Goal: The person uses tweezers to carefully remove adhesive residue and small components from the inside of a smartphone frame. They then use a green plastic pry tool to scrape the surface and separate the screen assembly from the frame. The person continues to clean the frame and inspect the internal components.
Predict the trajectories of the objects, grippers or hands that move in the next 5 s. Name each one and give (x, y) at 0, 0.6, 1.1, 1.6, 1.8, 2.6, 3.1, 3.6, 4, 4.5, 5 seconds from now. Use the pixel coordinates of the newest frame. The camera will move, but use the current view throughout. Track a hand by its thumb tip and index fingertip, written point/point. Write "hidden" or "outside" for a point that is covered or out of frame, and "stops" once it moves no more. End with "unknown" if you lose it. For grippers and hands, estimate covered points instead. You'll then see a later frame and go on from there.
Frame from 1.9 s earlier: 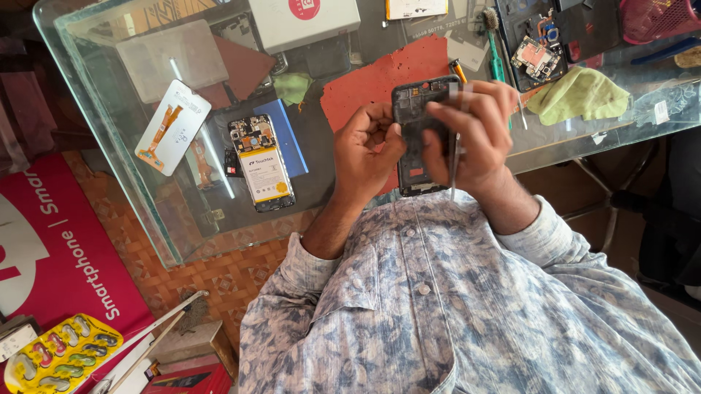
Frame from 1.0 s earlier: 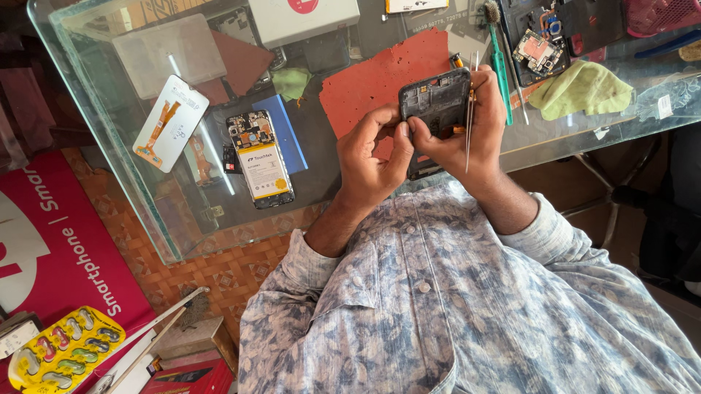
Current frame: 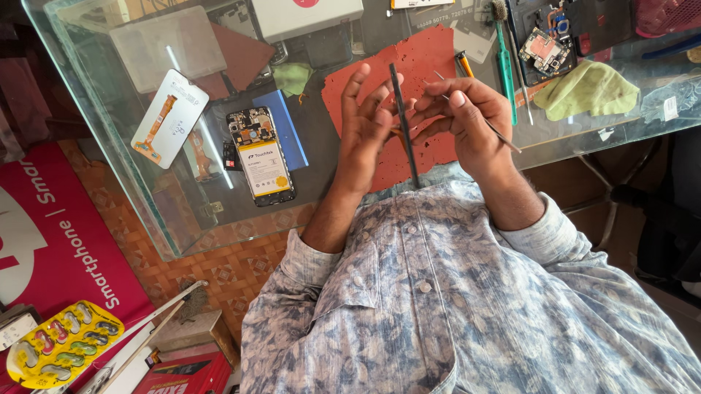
gray smartphone frame: (404, 126) (365, 124) (361, 115) (357, 114) (355, 126) (362, 137) (365, 136) stops
metal tweezers: (480, 115) (447, 113) (444, 137) (444, 141) (441, 138) (436, 143) (434, 145) (432, 145) (430, 147) (434, 149) (440, 157)
left hand: (379, 111)/(364, 68) (343, 96)/(344, 65) (345, 92)/(333, 58) (343, 96)/(325, 61) (367, 122)/(318, 90) (369, 130)/(328, 115) (374, 127)/(335, 113) stops
right hand: (458, 94)/(433, 88) (424, 102)/(423, 93) (424, 127)/(420, 121) (426, 130)/(421, 125) (423, 131)/(423, 118) (415, 131)/(409, 120) (414, 131)/(411, 121) (411, 131)/(406, 119) (412, 133)/(407, 122) (414, 136)/(411, 128) (422, 144)/(416, 137)

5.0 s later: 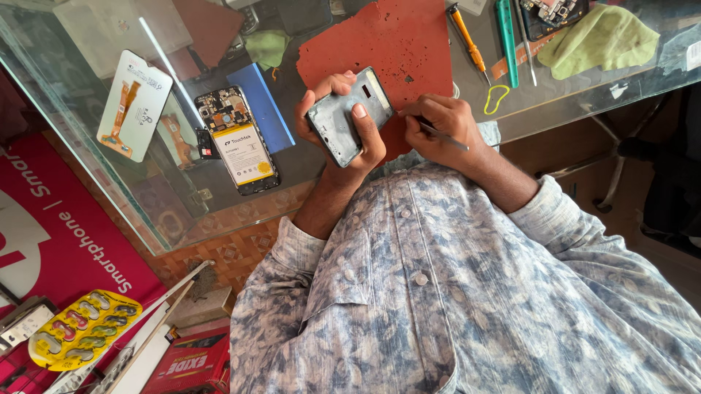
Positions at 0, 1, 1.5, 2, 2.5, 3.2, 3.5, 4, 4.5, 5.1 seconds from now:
gray smartphone frame: (349, 115) (364, 75) (372, 88) (390, 91) (390, 91) (390, 91) (390, 92) (387, 93) (389, 90) (378, 90)
metal tweezers: (435, 131) (435, 75) (438, 64) (438, 72) (433, 69) (427, 69) (428, 66) (423, 71) (428, 76) (431, 87)
left hand: (360, 104)/(311, 90) (345, 38)/(319, 7) (364, 47)/(361, 22) (384, 44)/(382, 35) (384, 43)/(383, 34) (382, 42)/(380, 33) (382, 42)/(379, 34) (380, 44)/(377, 34) (381, 40)/(378, 35) (366, 43)/(361, 32)
right hand: (413, 118)/(407, 111) (423, 70)/(429, 60) (427, 61)/(438, 37) (419, 59)/(422, 59) (413, 56)/(414, 47) (408, 60)/(410, 48) (411, 53)/(415, 49) (408, 56)/(415, 53) (415, 60)/(425, 64) (416, 75)/(422, 76)

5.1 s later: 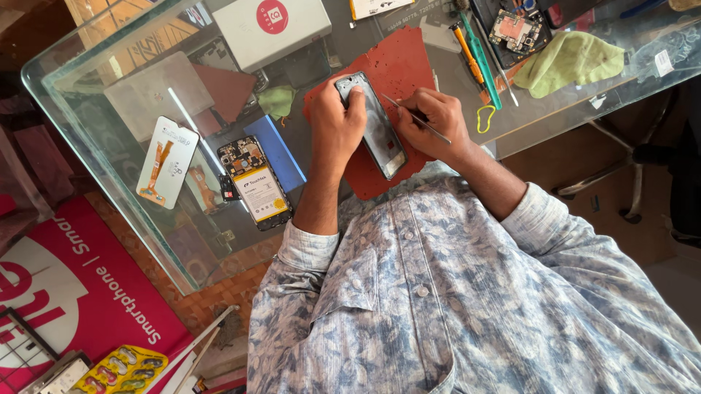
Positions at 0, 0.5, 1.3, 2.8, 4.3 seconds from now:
metal tweezers: (417, 118) (406, 116) (401, 117) (402, 112) (426, 146)
right hand: (403, 110)/(408, 110) (388, 109)/(392, 107) (383, 107)/(389, 106) (386, 105)/(394, 104) (408, 134)/(415, 134)

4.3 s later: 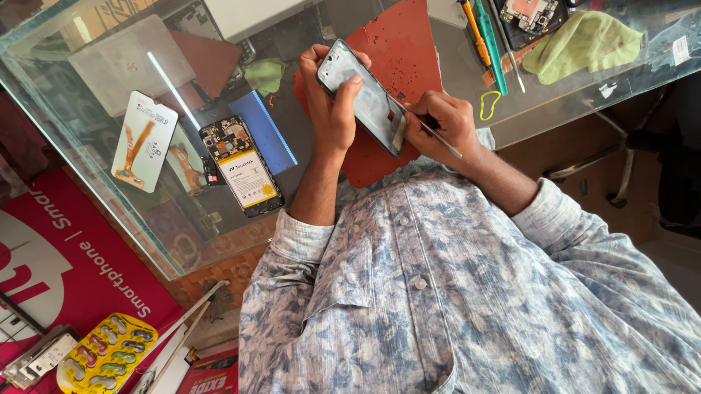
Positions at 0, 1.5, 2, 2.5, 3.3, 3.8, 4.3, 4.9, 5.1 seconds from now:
metal tweezers: (428, 129) (415, 122) (418, 124) (418, 123) (425, 122) (424, 123) (425, 125) (422, 122) (417, 121)
left hand: (354, 74)/(337, 57) (349, 80)/(336, 47) (351, 78)/(337, 46) (353, 80)/(336, 47) (355, 81)/(335, 46) (353, 83)/(340, 46) (354, 85)/(339, 47) (354, 83)/(345, 35) (353, 83)/(347, 37)
right hand: (409, 115)/(417, 115) (397, 110)/(403, 109) (396, 107)/(405, 111) (395, 105)/(404, 109) (407, 108)/(415, 111) (405, 108)/(412, 111) stops

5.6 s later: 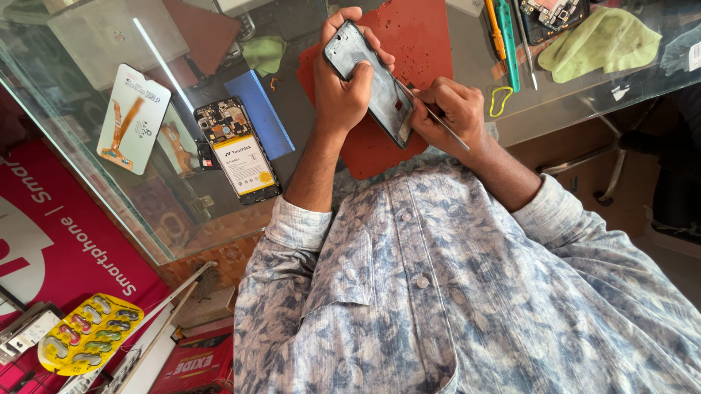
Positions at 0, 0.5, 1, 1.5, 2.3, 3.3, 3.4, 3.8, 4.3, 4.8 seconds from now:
gray smartphone frame: (370, 84) (369, 83) (367, 83) (366, 82) (366, 81) (357, 61) (358, 57) (363, 61) stops
metal tweezers: (434, 114) (431, 113) (429, 114) (444, 118) (448, 118) (457, 75) (458, 70) (454, 70) (453, 70) (463, 74)
left hand: (362, 65)/(359, 16) (363, 65)/(362, 17) (359, 64)/(359, 17) (359, 63)/(356, 16) (358, 60)/(355, 10) (341, 50)/outside (345, 49)/outside (354, 53)/outside (355, 58)/outside (360, 60)/(341, 5)
right hand: (415, 98)/(424, 104) (413, 96)/(425, 104) (412, 97)/(424, 103) (422, 99)/(433, 106) (426, 97)/(434, 103) (438, 66)/(429, 67) (437, 59)/(432, 67) (428, 60)/(434, 67) (432, 55)/(437, 64) (445, 62)/(442, 56)

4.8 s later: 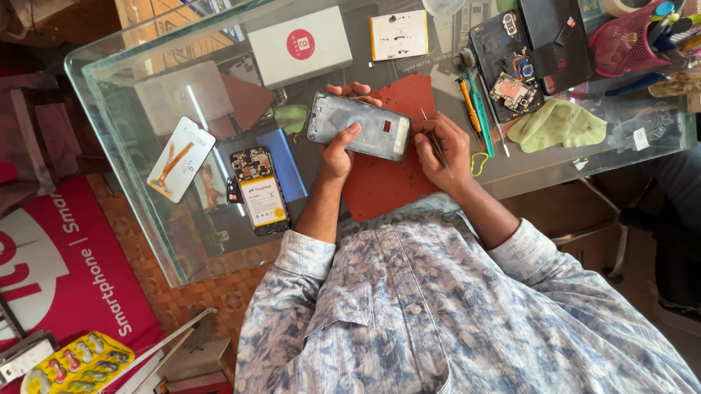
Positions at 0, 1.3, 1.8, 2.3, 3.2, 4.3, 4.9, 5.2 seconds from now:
gray smartphone frame: (358, 126) (354, 124) (351, 124) (359, 109) (350, 115) (306, 160) (313, 158) (322, 158)
metal tweezers: (436, 143) (430, 139) (422, 148) (431, 146) (428, 148) (364, 148) (395, 136) (411, 130)
left hand: (355, 127)/(343, 89) (337, 113)/(330, 76) (313, 114)/(316, 67) (339, 105)/(331, 61) (332, 113)/(323, 56) (335, 185)/(269, 156) (326, 190)/(284, 144) (291, 201)/(293, 138)
right hand: (422, 134)/(419, 129) (415, 139)/(414, 122) (406, 143)/(404, 135) (407, 147)/(408, 137) (413, 149)/(409, 131) (362, 124)/(356, 137) (361, 121)/(353, 135) (383, 122)/(374, 134)

